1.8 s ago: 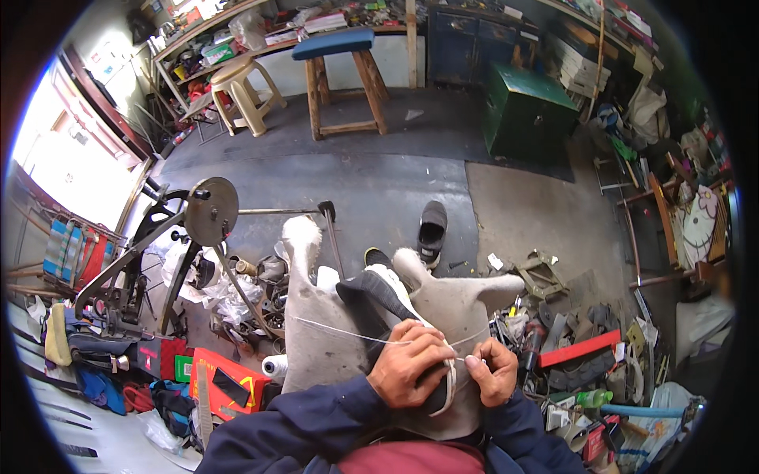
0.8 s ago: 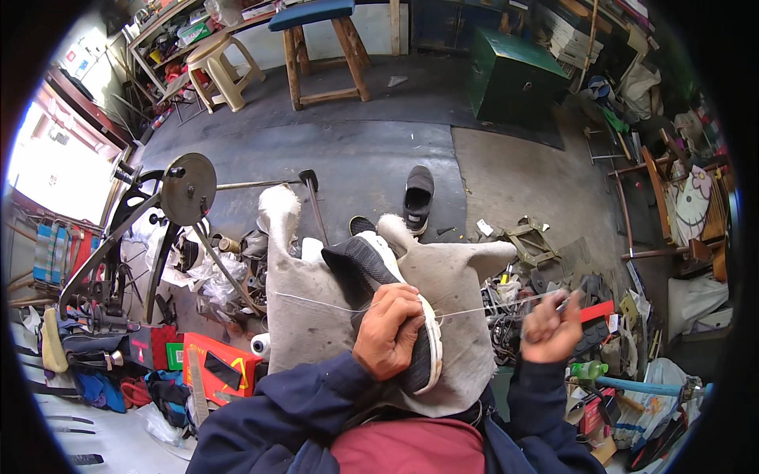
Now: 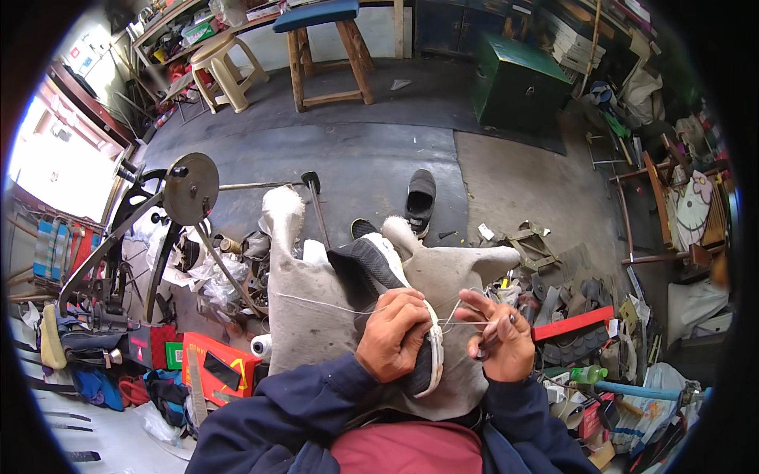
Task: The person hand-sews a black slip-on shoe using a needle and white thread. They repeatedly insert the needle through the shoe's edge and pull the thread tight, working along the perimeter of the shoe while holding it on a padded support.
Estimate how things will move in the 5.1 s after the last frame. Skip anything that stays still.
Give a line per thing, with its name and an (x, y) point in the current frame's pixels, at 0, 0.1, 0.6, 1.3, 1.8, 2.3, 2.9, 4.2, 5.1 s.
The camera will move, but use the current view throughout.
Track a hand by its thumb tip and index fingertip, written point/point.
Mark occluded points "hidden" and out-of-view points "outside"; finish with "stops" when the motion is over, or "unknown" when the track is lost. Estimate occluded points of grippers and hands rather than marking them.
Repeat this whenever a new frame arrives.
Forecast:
black slip-on shoe with white sole: (389, 294) (387, 296) (387, 315) (382, 311) (381, 310) (392, 311) (375, 314) (377, 299) (385, 295)
sewing awl needle: (496, 334) (490, 326) (447, 338) (444, 350) (444, 350) (447, 354) (446, 352) (447, 347) (454, 327)
white thread: (457, 320) (453, 332) (300, 298) (323, 295) (302, 300) (295, 314) stops
left hand: (430, 324)/(430, 318) (429, 324)/(429, 318) (360, 274)/(373, 284) (232, 214)/(247, 221) (224, 235)/(234, 245) (365, 330)/(369, 301) (410, 368)/(411, 354) (413, 342)/(418, 324) (431, 332)/(413, 336)
right hand: (504, 314)/(488, 329) (487, 310)/(474, 324) (417, 354)/(453, 342) (420, 354)/(451, 354) (419, 351)/(451, 354) (422, 366)/(448, 355) (427, 364)/(447, 353) (453, 365)/(440, 339) (454, 335)/(441, 328)

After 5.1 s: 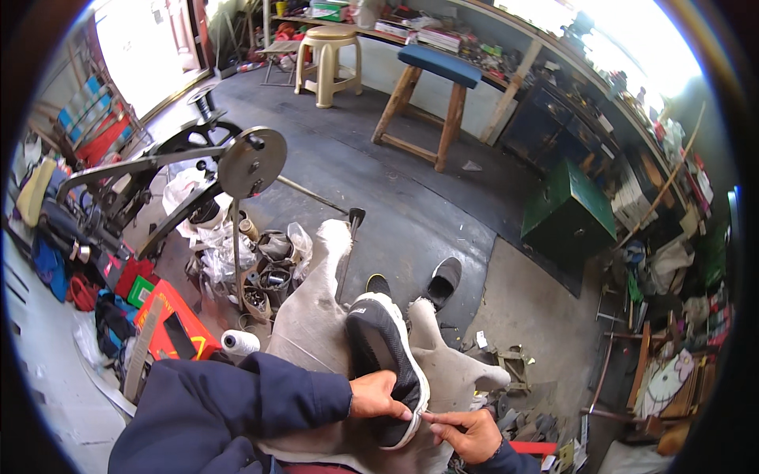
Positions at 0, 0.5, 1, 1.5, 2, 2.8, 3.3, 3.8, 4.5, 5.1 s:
black slip-on shoe with white sole: (389, 367) (392, 365) (395, 382) (399, 389) (400, 393) (399, 400) stops
sewing awl needle: (436, 421) (436, 417) (447, 428) (447, 430) (447, 432) (447, 442) (453, 450) (446, 444) (448, 441) (492, 451)
white thread: (302, 352) (302, 352) (302, 352) (307, 342) (301, 356) (308, 359) (293, 365) (300, 358) (311, 365) (462, 451)
left hand: (415, 417)/(396, 412) (418, 414)/(387, 405) (431, 414)/(409, 412) (378, 388)/(373, 383) (395, 386)/(386, 392) (407, 390)/(409, 400) (427, 446)/(404, 427) (421, 433)/(394, 421) (427, 419)/(396, 426) (423, 411)/(406, 418)
right hand: (434, 427)/(424, 416) (432, 421)/(427, 412) (442, 434)/(437, 425) (441, 436)/(437, 428) (440, 438)/(435, 431) (441, 447)/(437, 441) (445, 454)/(443, 447) (438, 447)/(436, 442) (436, 442)/(459, 445) (513, 444)/(493, 458)

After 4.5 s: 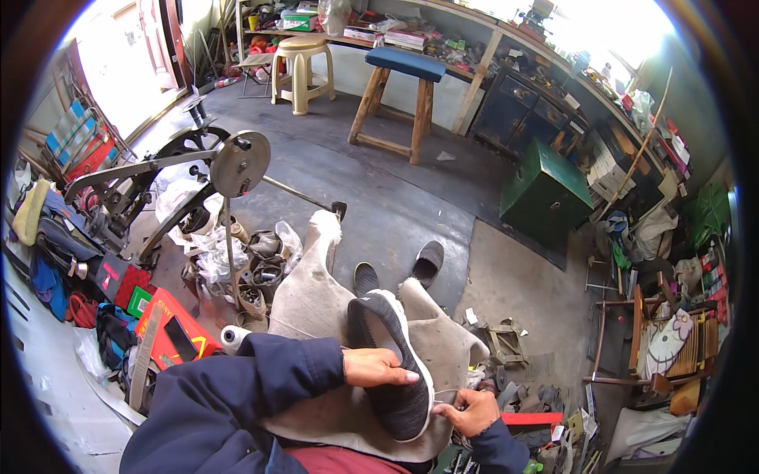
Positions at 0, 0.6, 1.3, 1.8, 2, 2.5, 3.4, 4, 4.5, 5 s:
sewing awl needle: (448, 408) (493, 410) (440, 412) (439, 410) (445, 407) (445, 415) (477, 424) (463, 418) (440, 407) (435, 413)
white thread: (306, 332) (458, 404) (439, 393) (347, 330) (323, 339) (333, 346) (344, 343) (336, 343) (338, 342) (350, 319)
left hand: (422, 378)/(395, 392) (418, 372)/(403, 384) (381, 334)/(369, 362) (309, 240)/(301, 279) (410, 415)/(407, 403) (419, 420)/(419, 400) (414, 390)/(413, 386) (417, 388)/(414, 386) (416, 382)/(421, 381) (311, 203)/(326, 213)
right hand: (437, 410)/(460, 411) (513, 401)/(495, 417) (410, 410)/(435, 410) (410, 409)/(436, 406) (429, 405)/(441, 406) (442, 412)/(447, 421) (470, 423)/(462, 424) (449, 411)/(443, 412) (407, 414)/(433, 408) (406, 410)/(432, 416)

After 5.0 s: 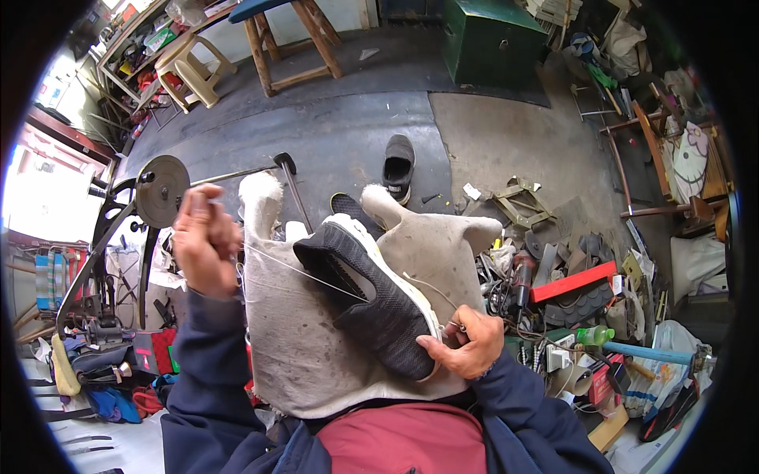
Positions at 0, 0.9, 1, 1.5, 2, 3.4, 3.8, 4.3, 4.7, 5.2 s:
black slip-on shoe with white sole: (371, 301) (373, 299) (376, 300) (377, 301) (375, 301) (369, 287) (365, 283) (370, 283) (368, 280) (389, 302)
sewing awl needle: (457, 331) (445, 333) (442, 333) (440, 333) (448, 333) (453, 324) (453, 316) (455, 314) (456, 310) (488, 318)
white thread: (306, 274) (290, 289) (283, 292) (276, 305) stops
left hand: (195, 194)/(217, 191) (189, 245)/(181, 245) (233, 266)/(229, 257) (369, 339)/(363, 318) (408, 345)/(412, 329) (405, 336)/(420, 307) (418, 330)/(422, 310) (424, 327)/(423, 319) (428, 316)/(411, 323) (410, 285)/(427, 309)
right hand: (421, 341)/(455, 335) (418, 341)/(448, 339) (416, 342)/(446, 336) (419, 344)/(442, 334) (430, 341)/(445, 334) (463, 336)/(442, 321) (457, 326)/(437, 319) (456, 323)/(443, 317) (451, 321)/(447, 317) (484, 327)/(477, 322)

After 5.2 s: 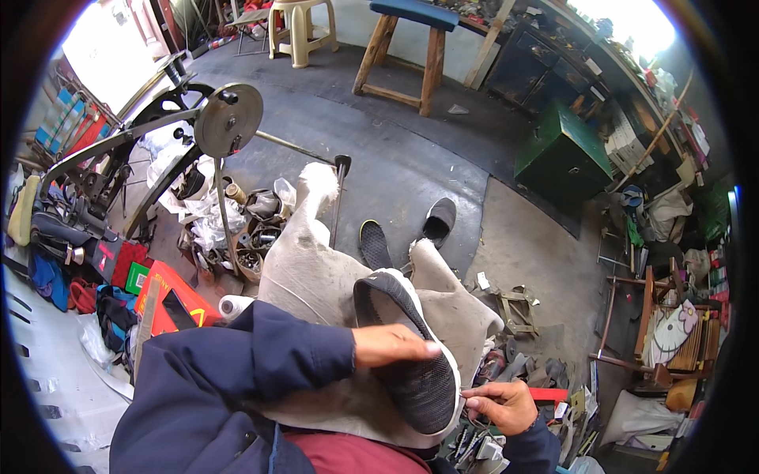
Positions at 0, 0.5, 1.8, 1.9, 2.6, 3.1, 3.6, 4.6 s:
sewing awl needle: (474, 396) (473, 395) (456, 393) (455, 392) (448, 401) (473, 412) (494, 412) (458, 404)
white thread: (303, 302) (306, 300) hidden hidden (306, 311) (459, 397) (481, 403) (339, 340)
left hand: (441, 348)/(434, 370) (392, 362)/(393, 356) (426, 372)/(415, 370) (424, 373)/(416, 370) (423, 367)/(412, 376) (420, 363)/(416, 370) (418, 360)/(416, 368) (429, 420)/(434, 411)
right hand: (469, 402)/(463, 396) (467, 400)/(460, 394) (449, 397)/(444, 392) (448, 397)/(443, 391) (430, 413)/(444, 399) (466, 416)/(467, 395) (500, 411)/(492, 417) (458, 407)/(457, 388)

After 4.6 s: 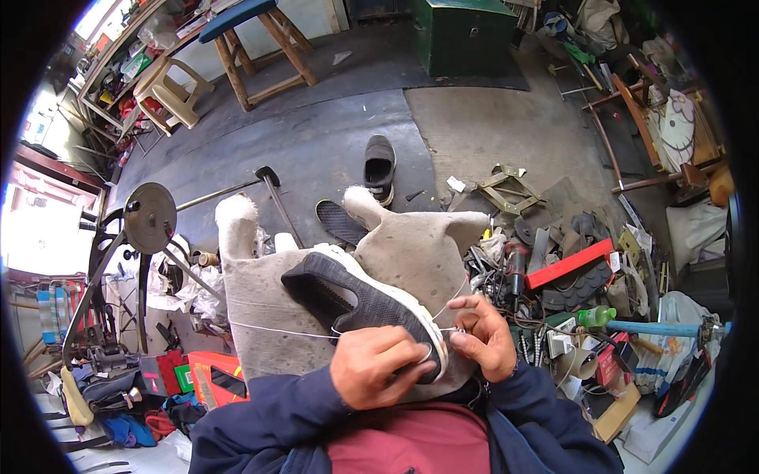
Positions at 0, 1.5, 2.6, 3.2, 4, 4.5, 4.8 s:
sewing awl needle: (458, 331) (461, 340) (465, 324) (499, 304) (462, 319) (458, 327) (456, 330)
white thread: (291, 333) (298, 331) (299, 334) (298, 333) (301, 333) (276, 335) (311, 300)
left hand: (426, 365)/(421, 355) (433, 341)/(435, 334) (422, 327)/(422, 319) (427, 326)/(425, 319) (428, 327)/(429, 317) (381, 298)/(399, 298) (209, 241)/(229, 234)
right hand: (456, 335)/(450, 314) (464, 344)/(462, 320) (449, 332)/(446, 322) (491, 292)/(479, 310) (429, 345)/(459, 328) (425, 348)/(463, 334) (421, 349)/(459, 338)

